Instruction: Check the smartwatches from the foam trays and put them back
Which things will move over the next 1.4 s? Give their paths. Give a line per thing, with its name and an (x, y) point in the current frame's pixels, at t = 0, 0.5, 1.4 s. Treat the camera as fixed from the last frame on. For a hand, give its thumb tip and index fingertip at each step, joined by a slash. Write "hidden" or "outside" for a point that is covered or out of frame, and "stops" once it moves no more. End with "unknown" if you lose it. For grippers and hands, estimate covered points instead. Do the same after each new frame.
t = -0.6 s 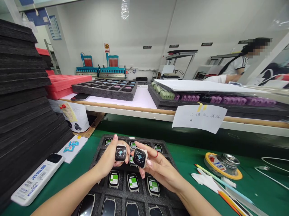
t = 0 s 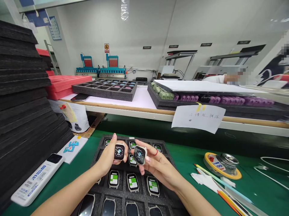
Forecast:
silver smartwatch: (119, 152) (129, 150) (123, 151)
silver smartwatch: (140, 155) (145, 150) (144, 154)
left hand: (119, 133)/(126, 154) (130, 147)/(134, 142) (131, 152)/(130, 147)
right hand: (145, 156)/(136, 141) (147, 148)/(139, 140) (144, 152)/(138, 144)

